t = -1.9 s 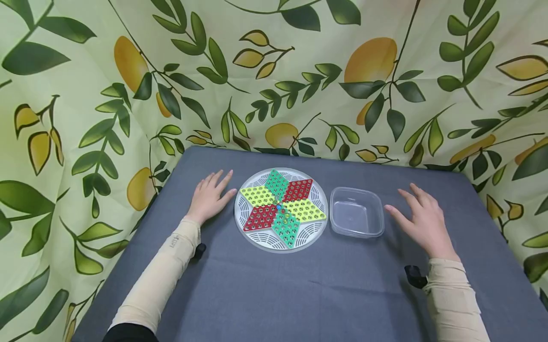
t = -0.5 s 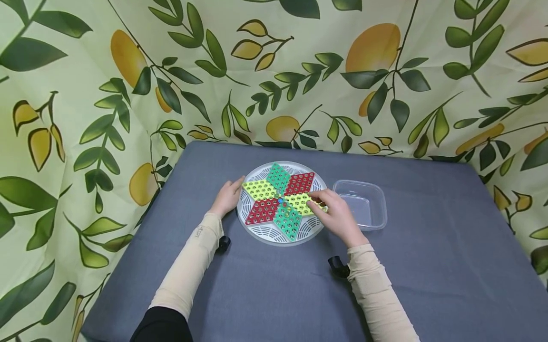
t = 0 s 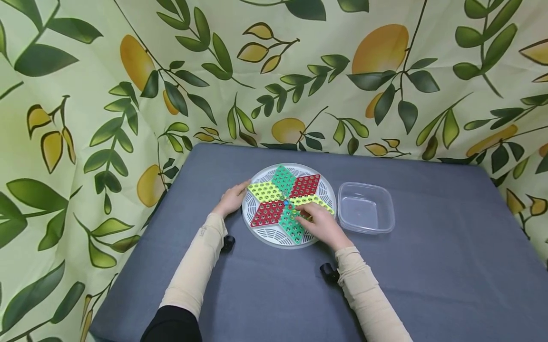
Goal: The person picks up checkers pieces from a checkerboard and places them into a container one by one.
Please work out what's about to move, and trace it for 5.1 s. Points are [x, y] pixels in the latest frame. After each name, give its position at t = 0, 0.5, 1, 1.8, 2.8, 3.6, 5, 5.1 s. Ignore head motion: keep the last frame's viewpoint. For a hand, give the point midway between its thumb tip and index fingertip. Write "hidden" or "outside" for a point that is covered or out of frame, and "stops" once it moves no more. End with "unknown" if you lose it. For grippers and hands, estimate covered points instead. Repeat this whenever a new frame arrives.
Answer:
yellow-green marble: [294, 212] [294, 212] [293, 211] [293, 210] [323, 198] [346, 191] [344, 197] [344, 196]
right hand: [298, 215] [293, 219] [294, 219] [295, 214] [326, 200] [352, 192] stops

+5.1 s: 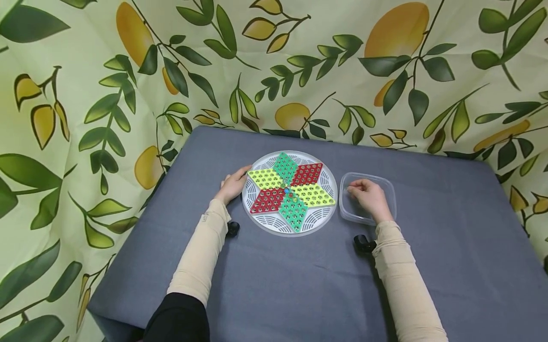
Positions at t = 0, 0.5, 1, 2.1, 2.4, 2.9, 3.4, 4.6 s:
right hand: [354, 188] [357, 186] [359, 180] [324, 188] [314, 191] [303, 196] [300, 200] [297, 202]

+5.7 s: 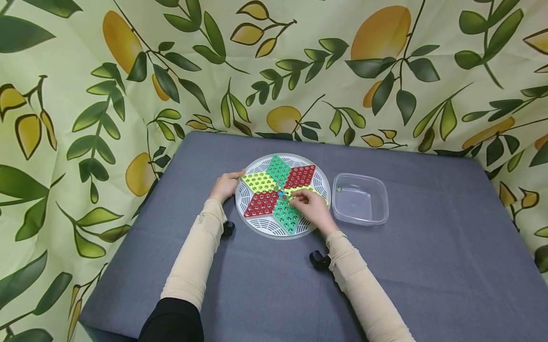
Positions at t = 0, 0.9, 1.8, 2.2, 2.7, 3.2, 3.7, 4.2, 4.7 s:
yellow-green marble: [290, 198] [308, 187] [338, 179] [340, 182] [340, 185] [340, 188] stops
right hand: [293, 200] [310, 188] [340, 180] [344, 182] [345, 185] [345, 186] [347, 183] [345, 183] [337, 179]

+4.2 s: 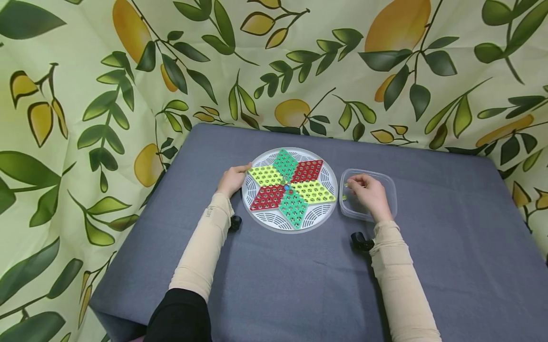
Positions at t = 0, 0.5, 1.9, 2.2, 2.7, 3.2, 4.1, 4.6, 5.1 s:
right hand: [353, 179] [346, 175] [295, 189] stops

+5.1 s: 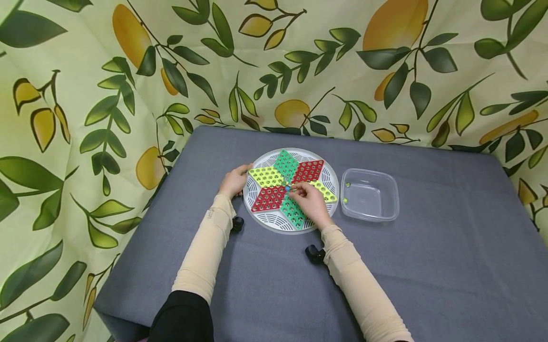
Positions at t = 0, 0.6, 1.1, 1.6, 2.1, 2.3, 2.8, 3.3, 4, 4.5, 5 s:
red marble: [290, 192] [295, 188] [299, 185] [305, 182] [323, 178] [330, 177] [342, 178] [348, 178] [350, 183] [349, 185] [347, 194]
right hand: [292, 192] [298, 187] [301, 184] [308, 182] [327, 178] [334, 177] [346, 178] [352, 178] [356, 183] stops

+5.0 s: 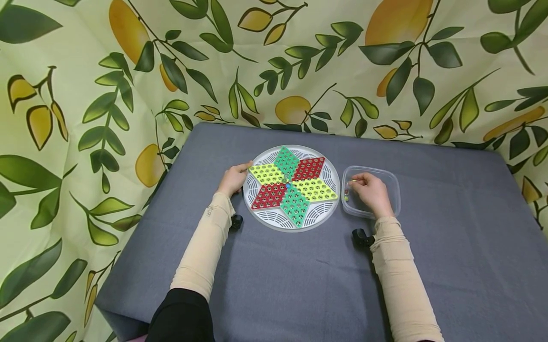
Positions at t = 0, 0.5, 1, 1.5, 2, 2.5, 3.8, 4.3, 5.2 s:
right hand: [356, 181] [356, 180] [357, 177] [357, 168] [338, 166] [313, 172] [291, 186] stops

